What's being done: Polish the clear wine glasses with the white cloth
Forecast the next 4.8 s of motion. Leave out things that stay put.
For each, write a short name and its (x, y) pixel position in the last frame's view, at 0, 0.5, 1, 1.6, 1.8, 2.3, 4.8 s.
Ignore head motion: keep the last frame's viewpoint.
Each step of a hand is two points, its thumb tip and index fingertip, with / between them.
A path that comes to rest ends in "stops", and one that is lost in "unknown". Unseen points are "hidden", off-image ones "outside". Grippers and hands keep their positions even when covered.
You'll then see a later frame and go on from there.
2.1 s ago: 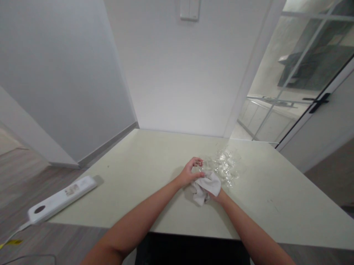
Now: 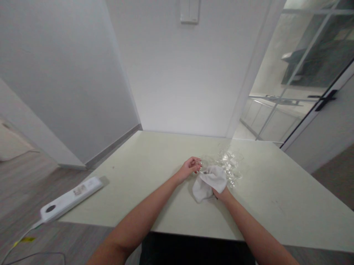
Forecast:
clear wine glass: (202, 169) (202, 168) (202, 167) (201, 172) (202, 174) (195, 162) (208, 165)
left hand: (201, 167)/(201, 162) (200, 168)/(201, 159) (203, 169)/(201, 160) (206, 182)/(202, 161) (206, 185)/(204, 162) (202, 170)/(193, 152) (199, 172)/(197, 162)

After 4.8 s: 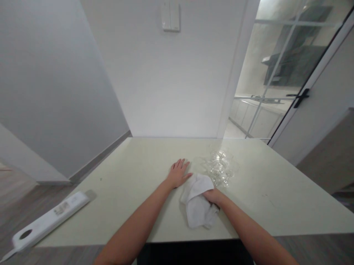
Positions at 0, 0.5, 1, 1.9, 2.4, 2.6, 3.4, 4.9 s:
bunch of clear wine glasses: (220, 161) (220, 161) (220, 161) (220, 161) (220, 161) (220, 161) (220, 159) (154, 161)

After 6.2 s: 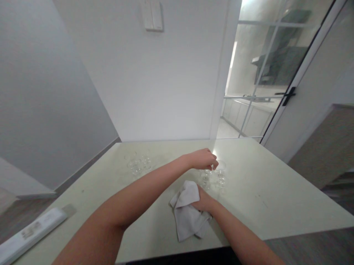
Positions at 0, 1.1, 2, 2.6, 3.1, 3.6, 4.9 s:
white cloth: (189, 211) (191, 211) (190, 211) (191, 210) (192, 194) stops
bunch of clear wine glasses: (212, 175) (123, 208) (123, 193) (124, 185) stops
left hand: (212, 169)/(212, 170) (126, 195)/(126, 200) (123, 185)/(130, 181) (89, 181)/(88, 171) (101, 186)/(108, 182) (107, 186)/(113, 185) (129, 206)/(118, 199)
right hand: (184, 201)/(183, 200) (184, 200)/(182, 198) (184, 201)/(182, 196) (184, 201)/(182, 194) (193, 181)/(190, 178) stops

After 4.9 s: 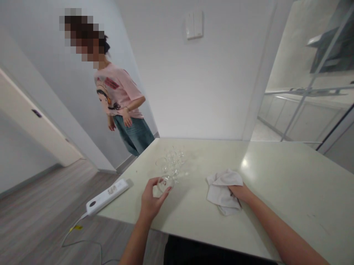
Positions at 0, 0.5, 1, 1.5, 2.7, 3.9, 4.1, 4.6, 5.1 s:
white cloth: (223, 190) (223, 189) (229, 188) (230, 187) (232, 193) (225, 187) (226, 186) (230, 190) (233, 193)
clear wine glass: (165, 183) (183, 178) (221, 178) (219, 177) (219, 183) (216, 180) (216, 179) (219, 177) (218, 182)
left hand: (169, 188)/(161, 180) (191, 185)/(181, 172) (220, 187)/(222, 175) (218, 180)/(217, 175) (220, 185)/(221, 183) (212, 170)/(212, 176) (215, 173)/(213, 174) (215, 176)/(214, 176) (219, 185)/(219, 184)
right hand: (223, 180)/(221, 177) (222, 180)/(221, 176) (224, 180)/(223, 174) (228, 179)/(228, 175) (229, 174)/(226, 173) (223, 187)/(222, 176) (224, 182)/(223, 175) (227, 177)/(226, 174) (227, 176)/(225, 176)

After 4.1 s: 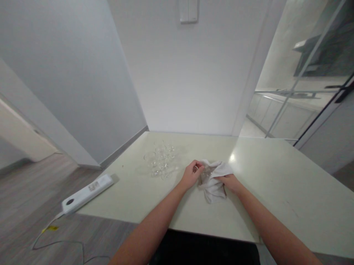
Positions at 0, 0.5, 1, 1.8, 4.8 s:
white cloth: (215, 180) (218, 184) (221, 187) (216, 187) (219, 190)
clear wine glass: (205, 173) (208, 172) (207, 176) (211, 176) (211, 178)
left hand: (204, 168)/(203, 169) (205, 170)/(203, 171) (208, 179)/(208, 178) (202, 166)/(204, 171) (198, 163)/(200, 168)
right hand: (213, 176)/(212, 170) (216, 172)/(215, 169) (216, 171)/(214, 170) (214, 178)/(214, 176) (213, 184)/(212, 182)

